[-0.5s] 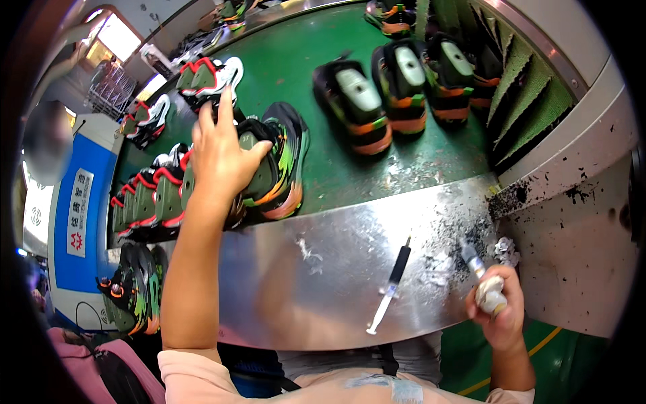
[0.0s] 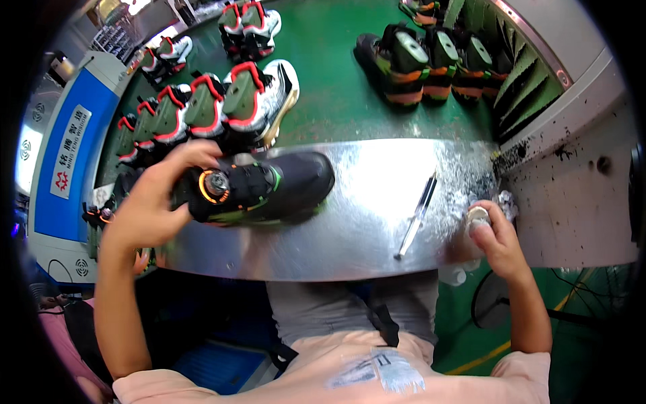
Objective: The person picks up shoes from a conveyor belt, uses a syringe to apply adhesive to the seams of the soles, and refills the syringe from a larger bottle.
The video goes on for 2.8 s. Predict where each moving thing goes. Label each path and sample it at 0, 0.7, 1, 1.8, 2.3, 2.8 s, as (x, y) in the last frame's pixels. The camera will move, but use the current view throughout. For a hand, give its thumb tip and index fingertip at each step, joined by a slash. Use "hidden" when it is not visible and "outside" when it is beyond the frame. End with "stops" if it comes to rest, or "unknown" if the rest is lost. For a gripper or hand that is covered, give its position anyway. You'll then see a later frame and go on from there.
black, green and orange sneaker: (257, 189) (237, 227) (310, 199) (276, 273) (277, 283) (280, 290)
large syringe with taped grip: (477, 219) (485, 207) (478, 198) (247, 230) (290, 269) (329, 293)
left hand: (191, 212)/(210, 152) (209, 269)/(198, 210) (288, 218)/(309, 153) (273, 333)/(281, 327) (271, 343)/(280, 336) (276, 350)/(286, 345)
right hand: (478, 224)/(473, 208) (480, 208)/(474, 201) (484, 204)/(477, 196) (264, 174)/(253, 228) (329, 272)/(303, 269) (348, 289)/(347, 290)

